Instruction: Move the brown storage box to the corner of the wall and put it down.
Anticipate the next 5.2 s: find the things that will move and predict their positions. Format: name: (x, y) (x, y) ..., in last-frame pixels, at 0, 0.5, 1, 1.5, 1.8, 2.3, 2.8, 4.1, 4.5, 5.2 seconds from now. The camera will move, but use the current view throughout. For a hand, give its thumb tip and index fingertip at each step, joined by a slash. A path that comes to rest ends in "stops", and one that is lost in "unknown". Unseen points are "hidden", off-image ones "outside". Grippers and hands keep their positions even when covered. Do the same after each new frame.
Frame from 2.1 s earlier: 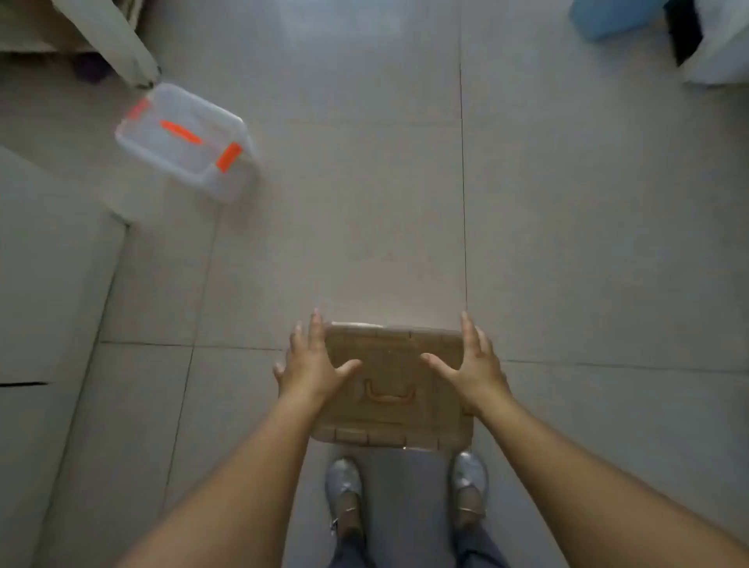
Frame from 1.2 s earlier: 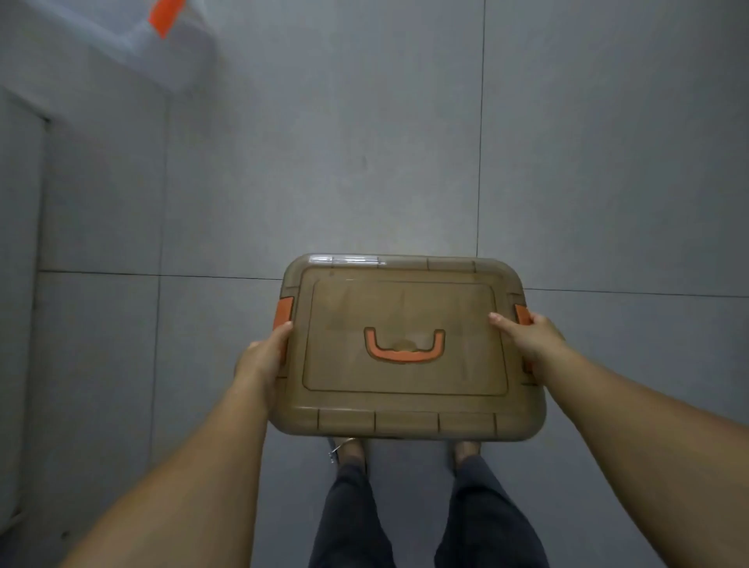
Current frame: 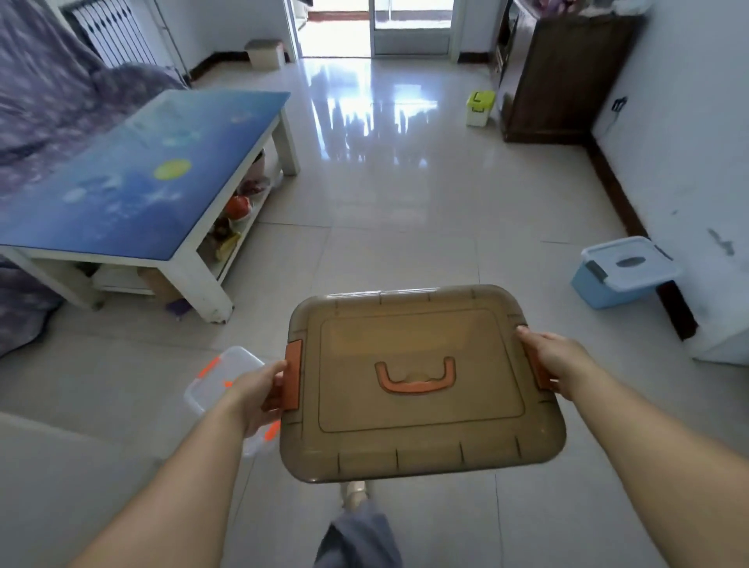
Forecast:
brown storage box with orange handle: (419, 379) (379, 189) (385, 99) (364, 52) (375, 38) (358, 13) outside outside outside outside
left hand: (292, 365)/(300, 384) (297, 174)/(303, 198) (321, 87)/(323, 104) (317, 41)/(320, 60) (331, 24)/(332, 42) (318, 8)/(323, 18) outside outside outside outside
right hand: (516, 324)/(522, 336) (454, 153)/(454, 178) (441, 74)/(439, 98) (413, 31)/(411, 50) (419, 23)/(416, 38) outside/(390, 8) outside outside outside outside

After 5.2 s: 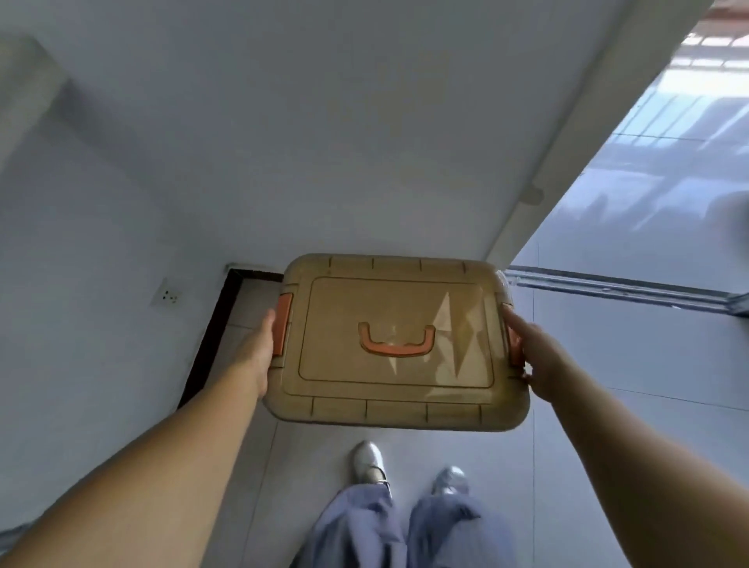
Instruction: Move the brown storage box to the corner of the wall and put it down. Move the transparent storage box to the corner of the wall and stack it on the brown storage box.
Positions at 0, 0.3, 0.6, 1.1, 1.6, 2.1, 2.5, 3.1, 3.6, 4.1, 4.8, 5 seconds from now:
brown storage box with orange handle: (397, 341) (399, 302) (398, 295) (397, 300) (395, 296) (395, 300) (392, 306) (392, 306) hidden hidden hidden hidden
left hand: (274, 308)/(298, 333) (302, 293)/(313, 299) (330, 290)/(334, 292) (333, 309)/(312, 302) (331, 314)/(318, 313) (332, 327)/(306, 316) (367, 363)/(344, 345) (716, 514)/(706, 515) outside unknown
right hand: (496, 303)/(489, 325) (472, 283)/(483, 291) (460, 291)/(474, 290) (462, 317)/(481, 306) (462, 323)/(467, 320) (465, 331)/(480, 332) (511, 399)/(536, 402) outside outside unknown

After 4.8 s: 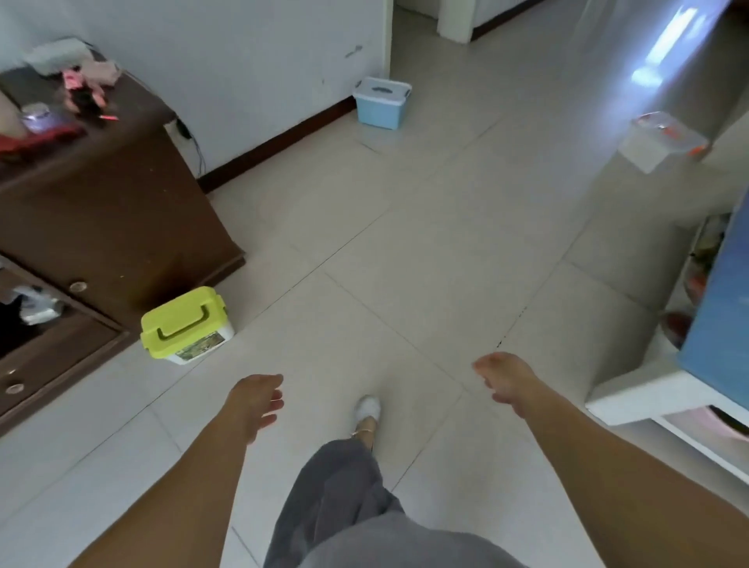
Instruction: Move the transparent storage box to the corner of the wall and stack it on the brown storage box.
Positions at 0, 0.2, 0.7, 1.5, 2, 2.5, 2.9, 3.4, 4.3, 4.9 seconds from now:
transparent storage box with orange handle: (661, 141) (661, 141) (661, 141) (661, 141) (661, 141) (661, 141) (661, 141) (662, 140) (705, 67) (688, 4)
left hand: (284, 378)/(281, 383) (313, 277)/(310, 283) (438, 151)/(434, 156) (568, 53)/(566, 57) (650, 29)/(645, 34) (683, 29)/(679, 34) (695, 49)/(695, 51) (654, 114)/(639, 111) (681, 44)/(676, 46) outside
right hand: (475, 365)/(474, 372) (496, 278)/(497, 287) (558, 202)/(555, 213) (652, 83)/(646, 94) (703, 63)/(696, 72) (733, 58)/(731, 57) (726, 82)/(722, 91) (691, 137)/(706, 154) outside outside

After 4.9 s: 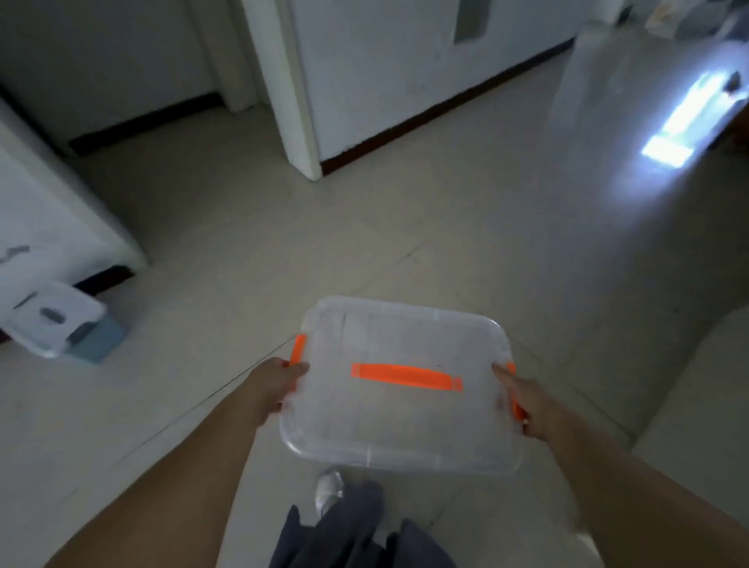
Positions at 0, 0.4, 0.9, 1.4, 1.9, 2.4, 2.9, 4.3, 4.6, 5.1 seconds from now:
transparent storage box with orange handle: (404, 383) (212, 461) outside outside hidden hidden hidden hidden hidden hidden
left hand: (308, 365)/(305, 370) (57, 559)/outside outside unknown
right hand: (489, 365)/(494, 395) (273, 379)/(297, 399) outside outside unknown

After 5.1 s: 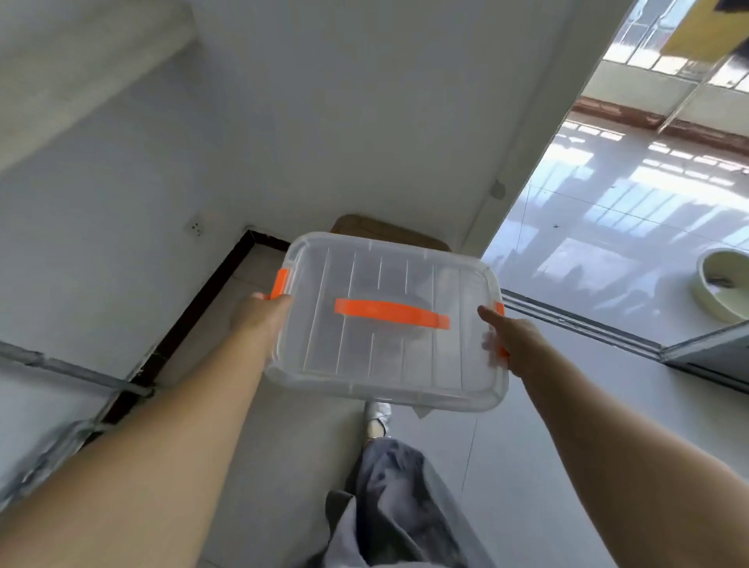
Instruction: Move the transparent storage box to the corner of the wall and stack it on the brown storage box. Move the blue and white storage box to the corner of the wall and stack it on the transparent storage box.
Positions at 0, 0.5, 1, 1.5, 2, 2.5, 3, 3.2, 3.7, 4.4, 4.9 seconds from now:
transparent storage box with orange handle: (390, 320) (384, 223) (384, 223) (388, 224) (380, 223) (380, 223) hidden hidden hidden hidden hidden
left hand: (289, 302)/(284, 304) (319, 206)/(316, 208) (321, 220)/(319, 205) (322, 218)/(325, 205) (340, 198)/(335, 190) (501, 266)/(500, 256) outside outside outside unknown
right hand: (474, 307)/(481, 331) (452, 218)/(456, 230) (445, 238)/(450, 234) (446, 243)/(458, 241) (445, 267)/(461, 279) (597, 381)/(595, 391) outside outside outside unknown

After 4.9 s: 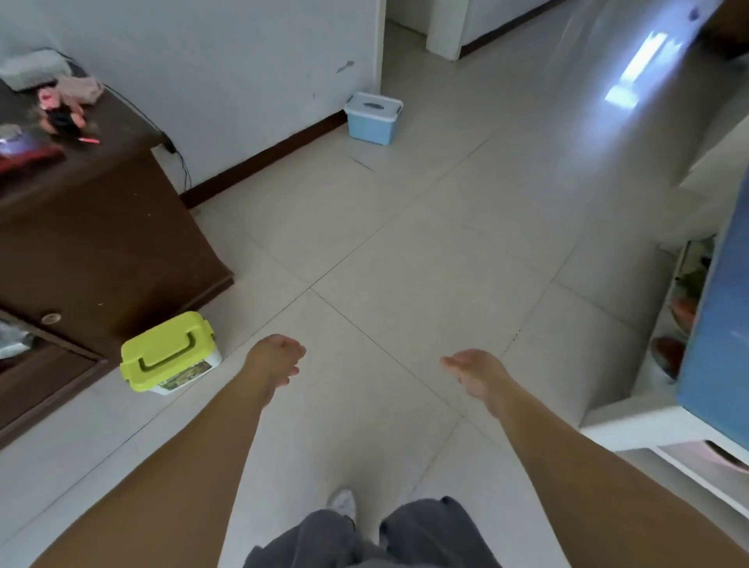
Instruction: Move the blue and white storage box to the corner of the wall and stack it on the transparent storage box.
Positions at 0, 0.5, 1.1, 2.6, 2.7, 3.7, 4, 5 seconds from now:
blue and white storage box: (373, 118) (373, 118) (373, 118) (373, 118) (373, 118) (385, 86) (381, 51) (332, 52)
left hand: (302, 347)/(303, 348) (365, 186)/(364, 190) (393, 80)/(393, 83) (364, 46)/(365, 48) (363, 57)/(363, 60) (362, 70)/(355, 82) (355, 33)/(350, 46) (330, 52)/(336, 54)
right hand: (443, 360)/(456, 373) (453, 209)/(459, 224) (453, 98)/(457, 112) (404, 58)/(406, 67) (401, 69)/(402, 74) (404, 73)/(411, 84) (402, 35)/(409, 48) (324, 20)/(326, 35)

